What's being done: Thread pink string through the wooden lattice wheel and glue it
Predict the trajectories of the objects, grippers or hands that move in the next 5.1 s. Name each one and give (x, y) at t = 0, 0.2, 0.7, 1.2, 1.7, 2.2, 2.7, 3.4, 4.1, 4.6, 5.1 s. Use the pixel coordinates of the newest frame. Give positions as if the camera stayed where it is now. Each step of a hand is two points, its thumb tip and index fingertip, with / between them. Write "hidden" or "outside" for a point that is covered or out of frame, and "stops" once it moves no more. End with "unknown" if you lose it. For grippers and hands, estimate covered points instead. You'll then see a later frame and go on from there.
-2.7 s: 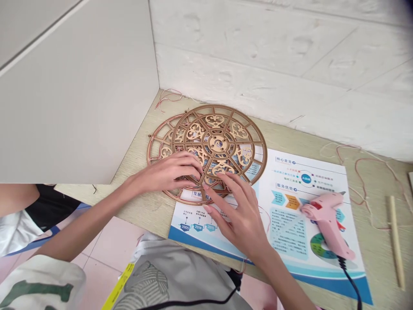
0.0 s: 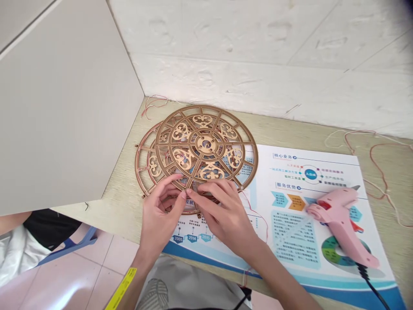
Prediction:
round wooden lattice wheel: (206, 144) (206, 143) (208, 142) (210, 142) (217, 146) (218, 146) (224, 143) (221, 142) stops
pink string: (266, 223) (266, 223) (266, 223) (273, 223) (282, 228) (287, 229) (289, 226) (266, 268) (264, 266) (284, 228) (281, 219)
left hand: (188, 191)/(182, 175) (189, 191)/(181, 174) (189, 189)/(183, 176) (187, 187)/(182, 175) (192, 192)/(188, 179) (193, 193)/(202, 193) (199, 200)/(212, 202) (197, 196)/(214, 199) stops
right hand: (201, 197)/(187, 194) (198, 195)/(188, 194) (204, 195)/(199, 189) (202, 191)/(200, 194) (208, 195)/(203, 196) (213, 198)/(209, 199) (229, 204)/(217, 203) (225, 201)/(215, 201) (229, 201)/(216, 199) (360, 250)/(402, 239) (326, 222)/(340, 210)

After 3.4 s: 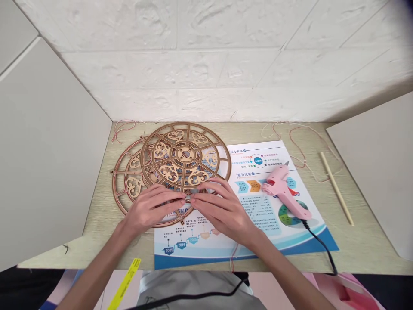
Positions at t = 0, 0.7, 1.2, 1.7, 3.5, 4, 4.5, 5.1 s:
pink hot glue gun: (280, 186) (280, 186) (280, 186) (279, 184) hidden (239, 212) (241, 212) (234, 206)
pink string: (235, 250) (233, 248) (241, 212) (237, 206) (236, 217) (224, 224) (223, 222) (222, 219)
right hand: (199, 204)/(190, 206) (202, 203)/(190, 205) (297, 213)/(317, 196) (275, 198)/(284, 185) unknown

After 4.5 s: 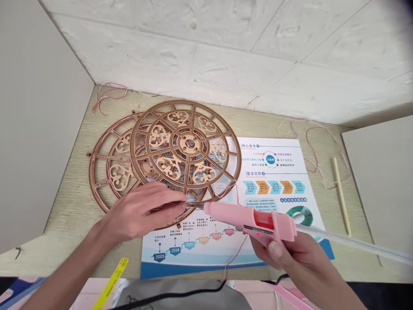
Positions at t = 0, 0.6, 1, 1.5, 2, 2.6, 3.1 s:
pink hot glue gun: (255, 220) (250, 216) (249, 216) (247, 216) (247, 216) (244, 215) (248, 217)
pink string: (243, 241) (241, 237) (239, 237) (236, 238) stops
right hand: (261, 240)/(256, 257) (256, 233)/(243, 244) (255, 233)/(253, 254) (256, 237)/(266, 261) (253, 235)/(262, 257) (252, 232)/(251, 245) (257, 234)/(257, 249)

